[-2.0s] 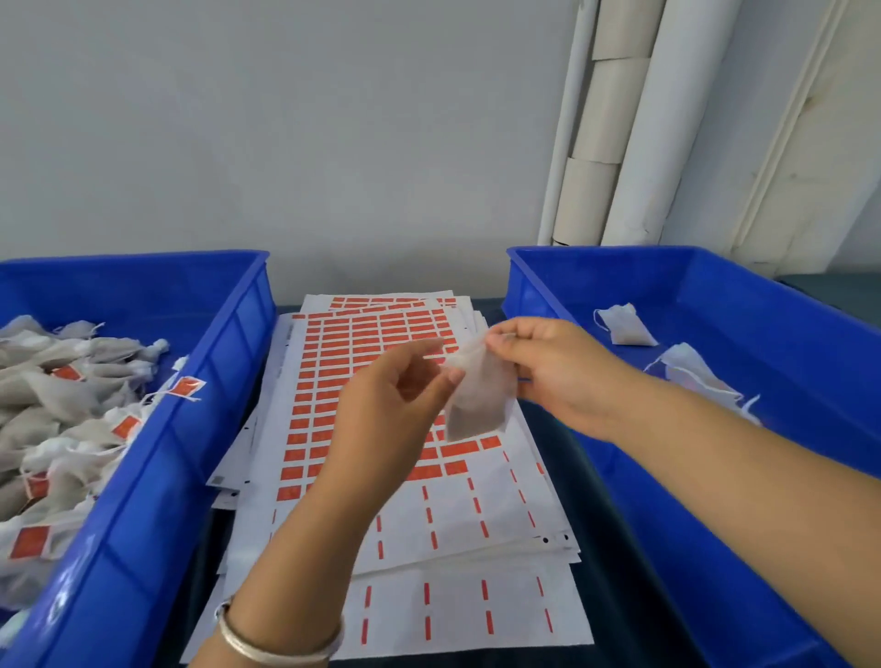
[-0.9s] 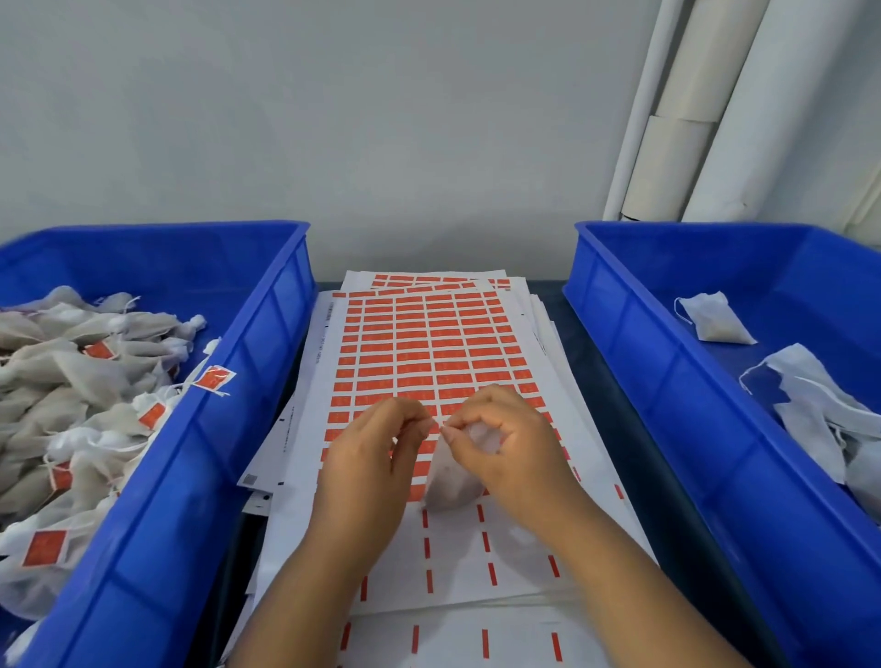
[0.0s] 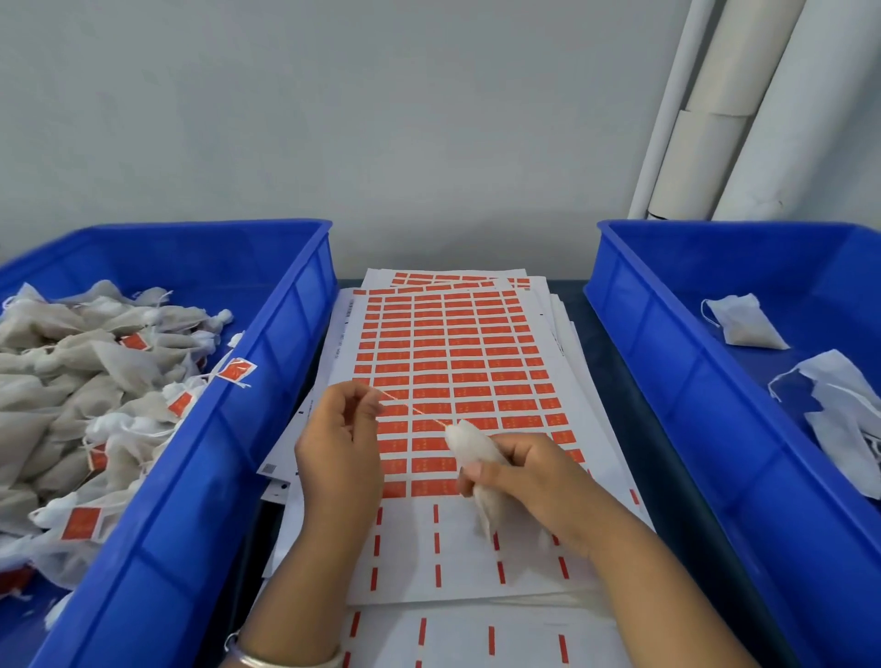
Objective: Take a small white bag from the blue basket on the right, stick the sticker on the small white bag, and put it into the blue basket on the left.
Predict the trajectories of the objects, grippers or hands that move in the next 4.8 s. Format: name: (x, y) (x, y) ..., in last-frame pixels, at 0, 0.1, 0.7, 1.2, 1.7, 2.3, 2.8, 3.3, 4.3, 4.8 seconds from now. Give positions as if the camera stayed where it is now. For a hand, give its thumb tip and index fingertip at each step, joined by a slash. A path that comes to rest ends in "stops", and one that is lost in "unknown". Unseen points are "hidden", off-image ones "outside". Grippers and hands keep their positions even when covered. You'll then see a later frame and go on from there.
small white drawstring bag: (482, 471) (499, 453) (494, 478) (484, 480) (485, 461) (486, 472) (481, 485) (482, 481) (493, 475) (491, 475)
left hand: (374, 386)/(378, 390) (397, 398)/(401, 406) (470, 439)/(479, 452) (461, 429)/(472, 440) (459, 439)/(473, 447) (470, 436)/(468, 437) (464, 436)/(458, 426) (473, 433)/(472, 432) (482, 452)/(486, 430) (452, 447)/(447, 452)
right hand: (457, 455)/(453, 478) (474, 428)/(462, 447) (458, 467)/(464, 469) (453, 471)/(466, 448) (458, 438)/(465, 430) (462, 432)/(466, 435) (460, 430)/(443, 443) (459, 436)/(460, 443) (471, 431)/(461, 430) (470, 424)/(466, 444)

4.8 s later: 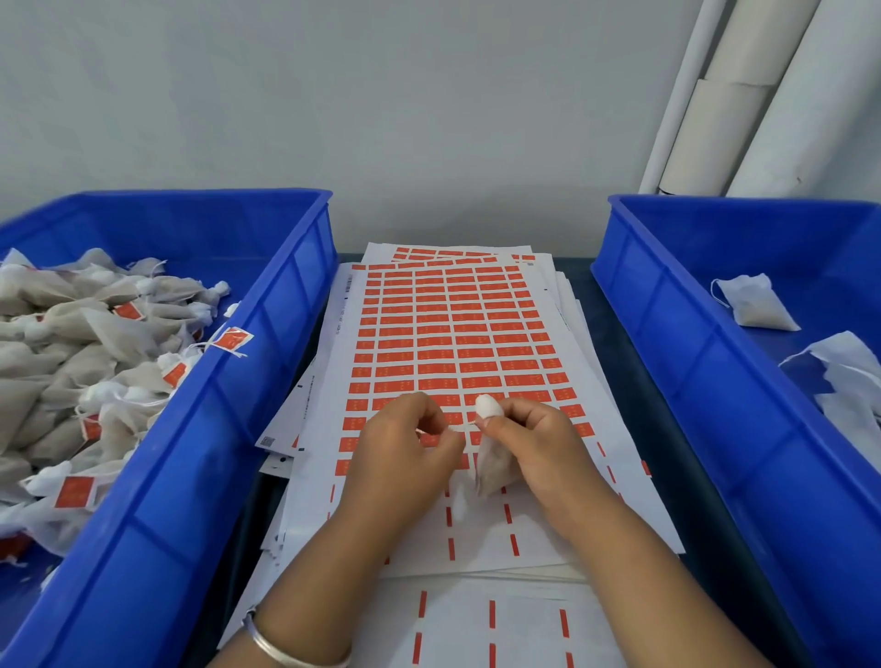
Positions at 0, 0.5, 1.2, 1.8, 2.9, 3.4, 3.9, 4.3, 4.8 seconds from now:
small white drawstring bag: (494, 452) (492, 454) (485, 474) (573, 471) (595, 475) (596, 476) (594, 478) (599, 478) (602, 475)
left hand: (455, 423)/(449, 427) (463, 415)/(469, 407) (462, 397)/(475, 396) (543, 466)/(507, 412) (540, 487)/(549, 429) (556, 457)/(554, 440) (552, 459)/(551, 449) (555, 460)/(558, 443) (547, 456)/(548, 440)
right hand: (474, 400)/(469, 419) (468, 409)/(469, 416) (485, 407)/(458, 406) (575, 392)/(541, 386) (595, 394)/(576, 403) (597, 398)/(578, 407) (597, 400)/(575, 407) (602, 398)/(582, 408) (604, 394)/(584, 404)

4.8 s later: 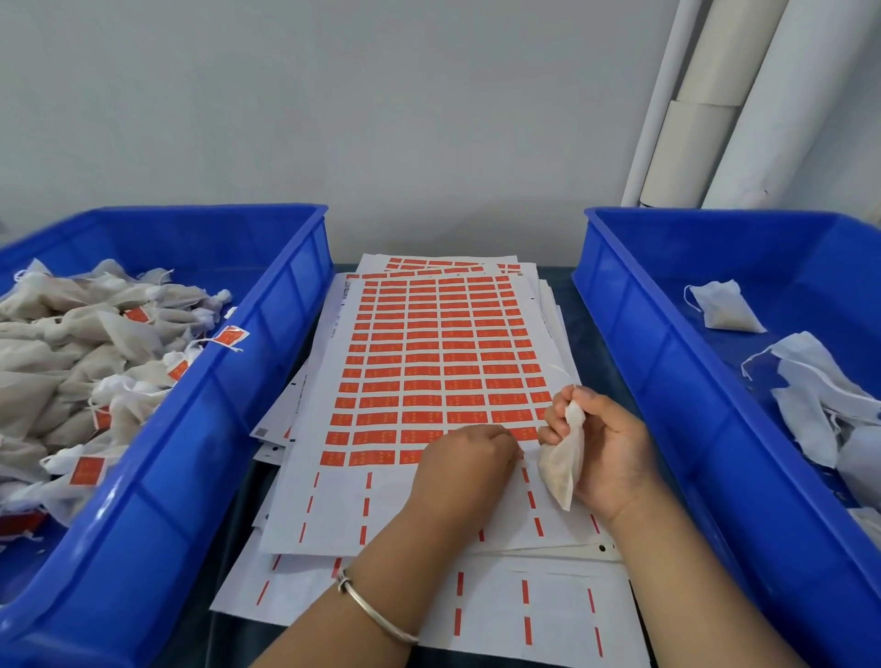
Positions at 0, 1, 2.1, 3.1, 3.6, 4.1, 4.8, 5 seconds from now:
small white drawstring bag: (563, 459) (560, 461) (523, 456) (482, 485) stops
red and white sticker: hidden hidden (464, 410) (498, 406) (502, 408) (516, 416) (522, 411) (510, 405)
left hand: (519, 446)/(522, 432) (525, 446)/(523, 447) (454, 388)/(461, 398) (468, 387)/(488, 396) (474, 389)/(492, 400) (498, 392)/(518, 405) (512, 415)/(533, 407) (501, 398)/(502, 383)
right hand: (566, 386)/(547, 395) (563, 388)/(542, 394) (545, 391)/(530, 372) (513, 392)/(508, 388) (520, 391)/(516, 387) (522, 385)/(521, 385) (520, 393)/(517, 381) (513, 402)/(513, 373)

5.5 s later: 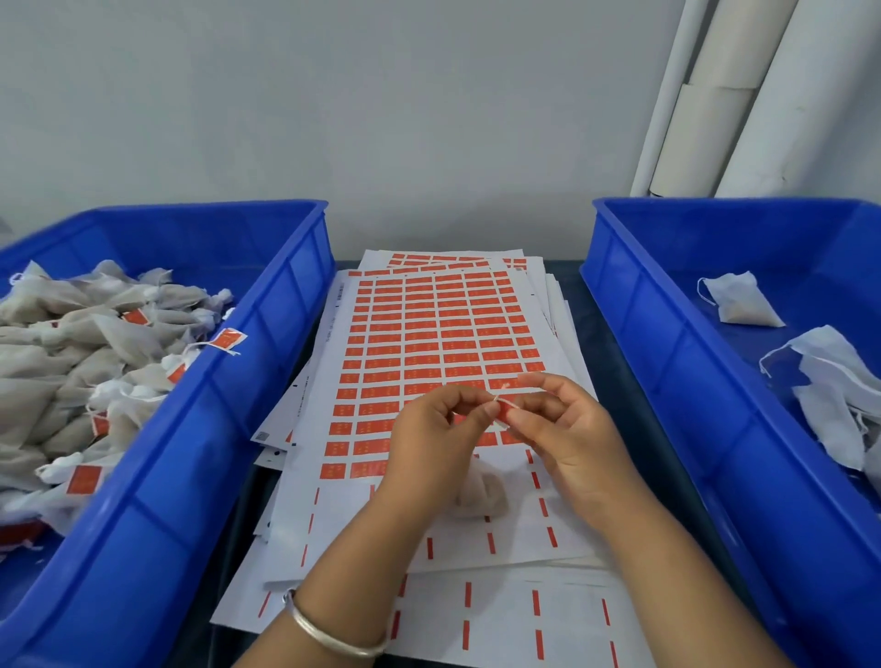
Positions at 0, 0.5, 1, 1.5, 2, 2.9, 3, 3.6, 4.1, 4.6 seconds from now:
small white drawstring bag: (480, 492) (291, 331) hidden hidden hidden hidden hidden hidden hidden hidden
small white drawstring bag: (830, 423) (830, 423) (830, 423) (830, 423) (830, 423) (816, 421) (821, 419) (750, 269) (472, 428) (487, 447)
red and white sticker: (502, 408) (280, 212) hidden hidden hidden hidden hidden hidden hidden hidden
left hand: (498, 395)/(501, 396) (264, 203)/(268, 208) (190, 276)/(165, 261) (490, 436)/(474, 399) (523, 450)/(507, 417) (518, 454)/(505, 422) (517, 454)/(504, 422) (526, 456)/(508, 414) (506, 409)/(469, 350) (480, 411)/(485, 398)
right hand: (504, 404)/(512, 374) (516, 402)/(503, 395) (515, 415)/(502, 407) (599, 330)/(576, 331) (809, 429)/(807, 395) (806, 401)/(818, 415) (799, 392)/(800, 412) (727, 207)/(712, 223) (469, 373)/(456, 354) (470, 407)/(460, 386)

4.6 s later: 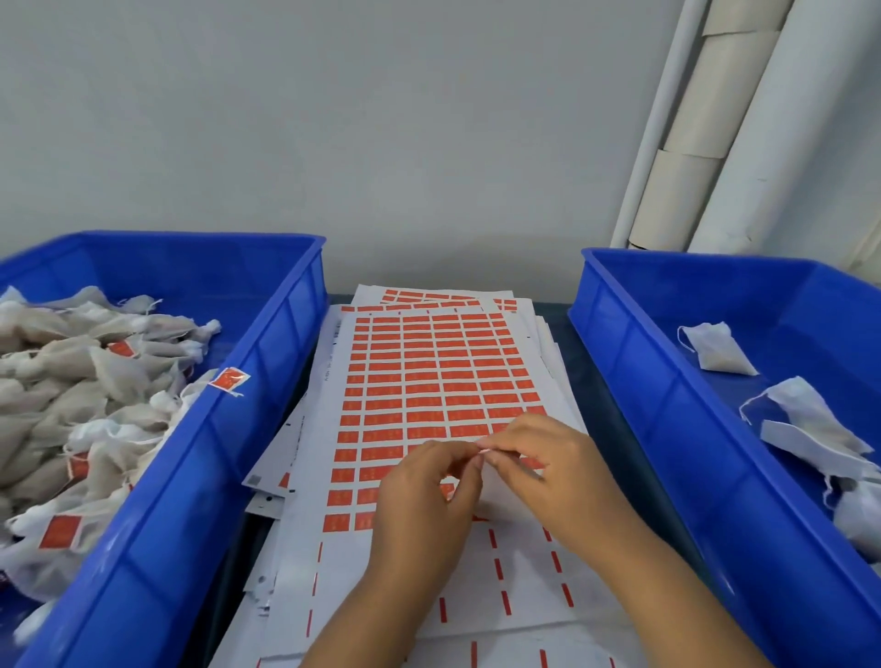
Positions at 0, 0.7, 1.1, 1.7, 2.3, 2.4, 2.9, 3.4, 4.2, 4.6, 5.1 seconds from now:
small white drawstring bag: (493, 496) (499, 510) (519, 501) (551, 455) (511, 500) (512, 502) (514, 488) (518, 479) (520, 488) (523, 489) (548, 522)
left hand: (484, 458)/(491, 445) (405, 422)/(409, 419) (392, 424)/(398, 426) (506, 492)/(514, 499) (483, 457)/(497, 466) (483, 456)/(492, 464) (482, 465)/(495, 476) (506, 466)/(496, 465) (492, 466)/(494, 456) (495, 466)/(500, 452) (467, 440)/(471, 450)
right hand: (477, 455)/(466, 433) (470, 492)/(468, 498) (481, 522)/(472, 491) (523, 442)/(510, 444) (482, 499)/(480, 505) (476, 489)/(483, 501) (485, 468)/(488, 459) (497, 454)/(491, 449) (501, 460)/(476, 446) (501, 461)/(482, 448) (497, 470)/(468, 452)

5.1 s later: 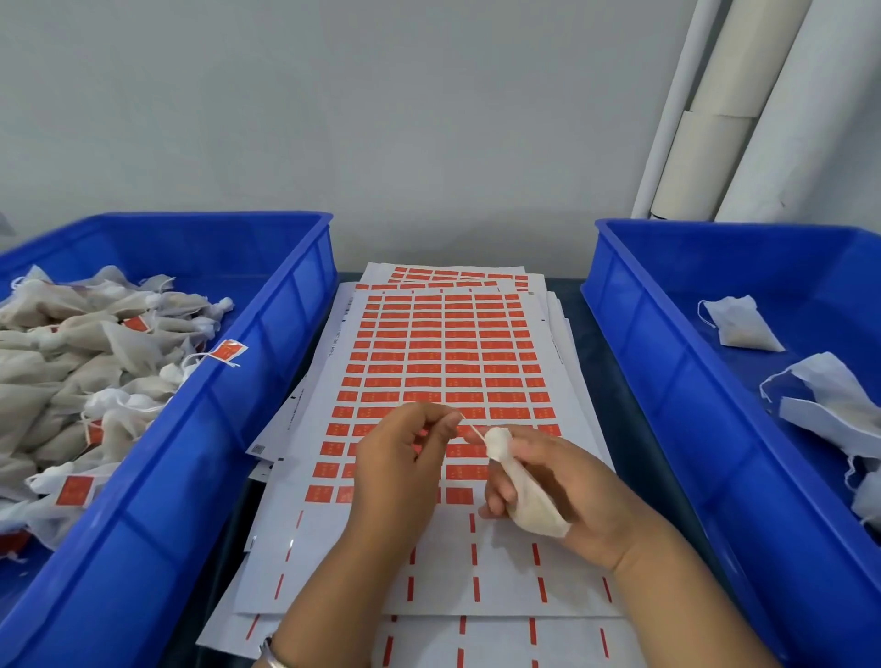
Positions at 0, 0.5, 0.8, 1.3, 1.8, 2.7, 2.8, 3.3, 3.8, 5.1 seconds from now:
small white drawstring bag: (527, 489) (534, 515) (541, 517) (537, 520) (538, 530) (534, 529) (533, 530) (534, 531) (532, 530) (535, 504)
left hand: (461, 412)/(464, 422) (464, 471)/(450, 436) (498, 518)/(446, 444) (486, 502)/(458, 456) (474, 488)/(462, 465) (476, 484)/(466, 473) (475, 483)/(465, 473) (468, 478)/(458, 472) (462, 480)/(454, 469) (406, 437)/(412, 446)
right hand: (488, 441)/(462, 423) (503, 444)/(480, 428) (510, 441)/(488, 426) (508, 444)/(484, 429) (501, 454)/(477, 440) (500, 458)/(483, 453) (500, 456)/(481, 452) (499, 458)/(483, 454) (497, 457)/(479, 452) (541, 427)/(513, 403)

